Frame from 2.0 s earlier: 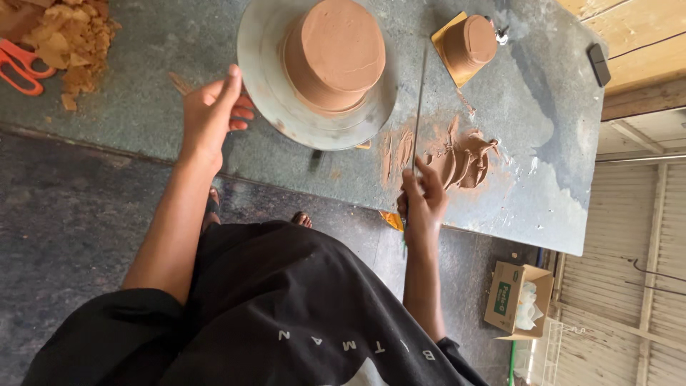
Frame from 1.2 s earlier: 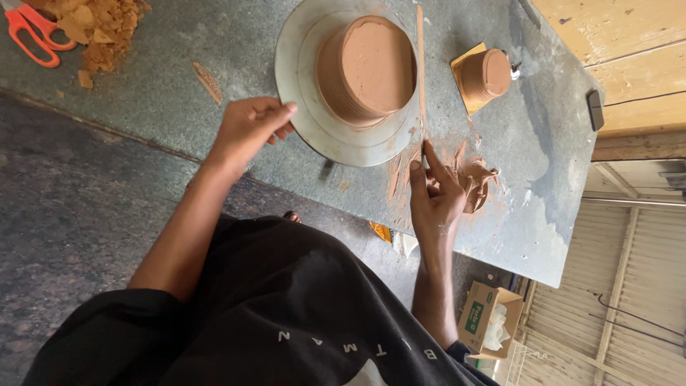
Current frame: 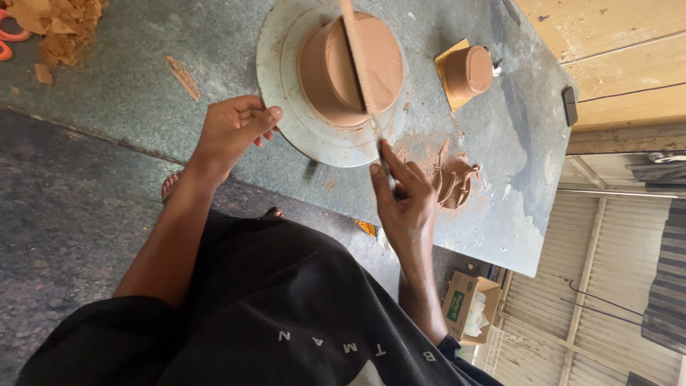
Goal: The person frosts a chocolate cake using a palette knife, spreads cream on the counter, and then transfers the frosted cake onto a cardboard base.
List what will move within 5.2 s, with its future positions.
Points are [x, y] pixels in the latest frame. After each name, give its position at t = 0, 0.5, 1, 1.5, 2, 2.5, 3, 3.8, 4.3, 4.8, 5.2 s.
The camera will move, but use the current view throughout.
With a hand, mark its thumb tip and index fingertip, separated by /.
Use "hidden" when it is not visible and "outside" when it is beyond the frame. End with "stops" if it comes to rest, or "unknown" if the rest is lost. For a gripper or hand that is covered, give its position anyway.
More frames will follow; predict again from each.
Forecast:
metal cake turntable with green base: [333, 81] [336, 67] [361, 58] [333, 56] [346, 68] [359, 69] [371, 75] [367, 74] [362, 73] [367, 74] [361, 63]
green-handled palette knife: [374, 118] [426, 199] [454, 212] [394, 205] [397, 220] [439, 193] [472, 124] [460, 123] [430, 144] [415, 207] [395, 217]
left hand: [278, 112]/[279, 118] [258, 95]/[255, 104] [294, 116]/[289, 123] [273, 85]/[273, 98] [286, 111]/[280, 119] [275, 97]/[266, 106] [280, 114]/[270, 122] [278, 113]/[271, 118] [275, 110]/[269, 117] [292, 132]/[284, 142] [302, 136]/[297, 141]
right hand: [375, 169]/[387, 142] [398, 205]/[412, 175] [421, 233]/[436, 220] [360, 224]/[370, 209] [363, 233]/[366, 225] [408, 213]/[409, 208] [432, 165]/[446, 146] [411, 166]/[421, 146] [387, 184]/[391, 166] [388, 224]/[390, 214] [355, 236]/[365, 223]

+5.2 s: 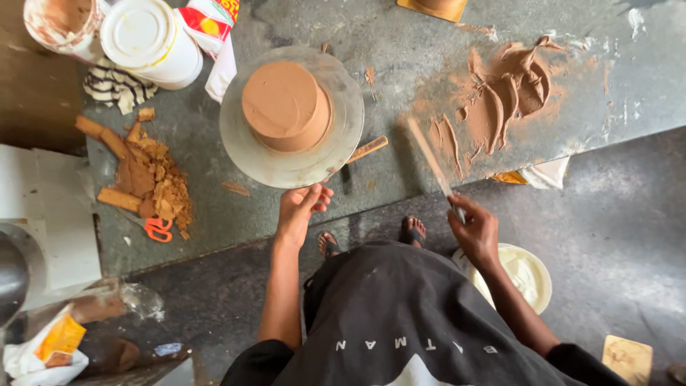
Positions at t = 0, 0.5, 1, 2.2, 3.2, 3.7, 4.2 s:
metal cake turntable with green base: [292, 117] [294, 119] [292, 122] hidden hidden [306, 120] [306, 120]
green-handled palette knife: [443, 184] [422, 145] [402, 157] stops
left hand: [317, 186]/[327, 188] [317, 178]/[322, 185] [302, 190]/[306, 190] [150, 372]/[158, 363] outside unknown
right hand: [450, 214]/[452, 196] [409, 179]/[416, 164] [392, 197]/[394, 187] [104, 317]/[92, 312] [59, 231]/[55, 220] [107, 229]/[113, 219] [76, 234]/[84, 215]

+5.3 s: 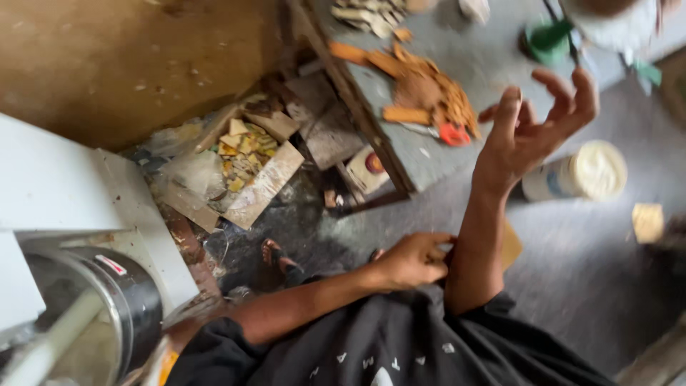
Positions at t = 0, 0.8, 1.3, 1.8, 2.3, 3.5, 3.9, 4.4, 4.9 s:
green-handled palette knife: [635, 62] [635, 62] [635, 62] [570, 58] [614, 57] [587, 100] [561, 98] [606, 43] [593, 46]
square gold cardboard cake base: [506, 247] [525, 167] [559, 131] [535, 95] [525, 86] [512, 94] [513, 104] [449, 107] [463, 100]
left hand: [441, 272]/[460, 247] [499, 154]/[503, 149] [543, 124]/[538, 121] [531, 99]/[511, 92] [529, 92]/[506, 85] [506, 105]/[488, 96] [499, 110]/[489, 105] [452, 129]/[438, 124] [465, 120]/[450, 107]
right hand: [514, 90]/[576, 77] [642, 199]/[669, 204] [655, 125]/[671, 119] [559, 95]/[563, 75] [607, 84]/[602, 70] [576, 134]/[570, 121] [552, 127]/[549, 106] [599, 61]/[595, 41] [586, 56]/[578, 40]

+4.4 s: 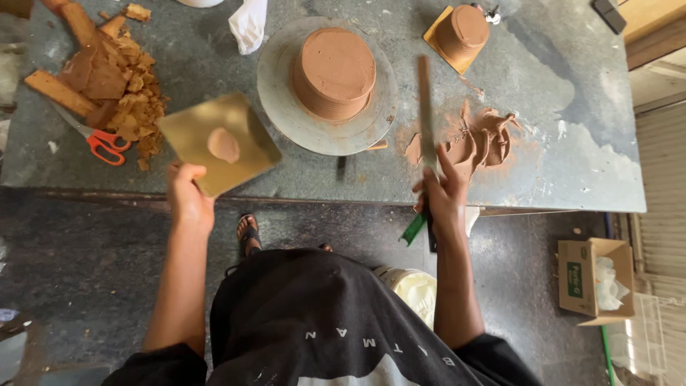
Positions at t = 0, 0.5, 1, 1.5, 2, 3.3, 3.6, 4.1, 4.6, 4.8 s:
large chocolate-frosted cake: [336, 72] [336, 72] [291, 91] [174, 141] [140, 177] [238, 145] [216, 155] [212, 159] [229, 164] [237, 144]
green-handled palette knife: [429, 152] [395, 145] [333, 156] [255, 171] [340, 79] [242, 106] [219, 116] [235, 110] [407, 85] [431, 129]
square gold cardboard cake base: [220, 144] [229, 141] [251, 122] [202, 148] [173, 165] [232, 176] [214, 186] [220, 187] [243, 165] [244, 149]
left hand: [204, 171]/[196, 157] [208, 164]/[216, 144] [183, 117]/[233, 98] [121, 166]/[164, 128] [93, 183]/[133, 147] [136, 128]/[178, 122] [119, 160]/[151, 151] [138, 164]/[171, 149] [166, 152]/[205, 141] [168, 137]/[206, 127]
right hand: [428, 173]/[440, 148] [396, 157]/[405, 134] [340, 176]/[347, 150] [275, 188]/[269, 160] [365, 116]/[364, 79] [267, 122]/[249, 106] [242, 134]/[223, 123] [247, 119]/[240, 101] [405, 114]/[414, 82] [435, 161]/[443, 138]

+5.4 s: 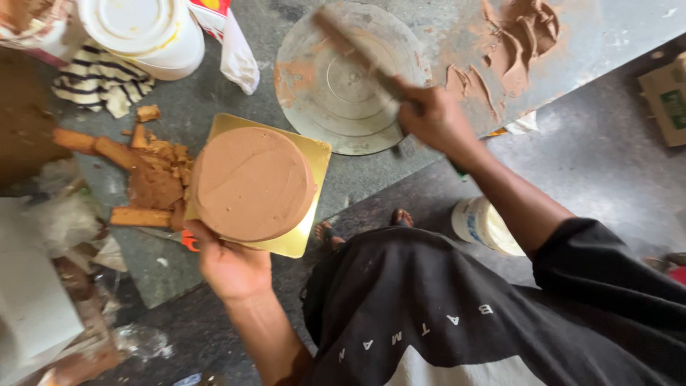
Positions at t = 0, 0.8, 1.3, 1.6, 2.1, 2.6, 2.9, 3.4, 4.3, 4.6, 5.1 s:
large chocolate-frosted cake: [254, 183] [311, 95] [289, 62] [314, 86] [350, 116] [302, 50] [312, 64] [313, 78] stops
metal cake turntable with green base: [353, 77] [353, 77] [353, 77] [353, 77] [353, 77] [353, 77] [353, 77] [353, 77] [337, 91] [331, 94] [328, 81]
green-handled palette knife: [388, 84] [511, 106] [531, 110] [525, 117] [513, 113] [537, 101] [520, 112] [484, 135] [422, 89] [455, 107] [479, 115]
square gold cardboard cake base: [260, 186] [319, 115] [300, 79] [330, 99] [364, 120] [308, 75] [315, 84] stops
left hand: [190, 225]/[206, 187] [257, 126]/[273, 100] [254, 89]/[272, 75] [295, 110]/[316, 98] [325, 126]/[337, 109] [241, 77]/[262, 64] [241, 78]/[266, 72] [237, 107]/[205, 118] [271, 126]/[271, 123] [267, 124]/[275, 130] [261, 119]/[258, 111]
right hand: [413, 109]/[406, 78] [515, 131]/[521, 95] [536, 149]/[542, 123] [529, 155]/[533, 130] [523, 149]/[525, 123] [535, 138]/[543, 118] [523, 155]/[529, 140] [492, 158]/[484, 146] [436, 94]/[427, 84] [467, 123]/[461, 108] [506, 126]/[493, 108]

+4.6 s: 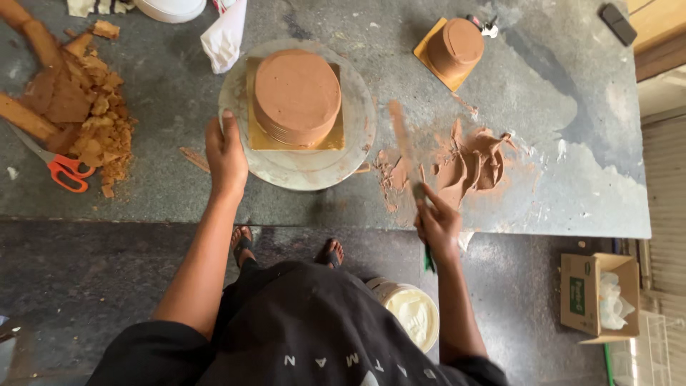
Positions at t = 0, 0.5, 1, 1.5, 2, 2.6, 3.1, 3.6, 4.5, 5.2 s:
metal cake turntable with green base: [298, 115] [303, 103] [315, 107] [314, 115] stops
green-handled palette knife: [414, 182] [425, 198] [455, 223] [418, 211] [474, 213] [431, 238] [462, 196] [494, 181] [505, 200] [427, 211]
left hand: [227, 113]/[237, 123] [225, 106]/[231, 99] [231, 122]/[233, 112] [231, 120]/[233, 108] [235, 123]/[231, 113] [243, 132]/[242, 121] [312, 216]/[315, 185] [404, 247]/[403, 226] [436, 247]/[401, 253] [380, 250]/[351, 261]
right hand: [417, 201]/[419, 185] [444, 219]/[441, 198] [446, 254]/[458, 237] [416, 237]/[429, 214] [475, 229]/[470, 217] [436, 257]/[437, 251] [447, 212]/[462, 209] [470, 203]/[459, 200] [554, 187]/[541, 171] [622, 219]/[621, 197]

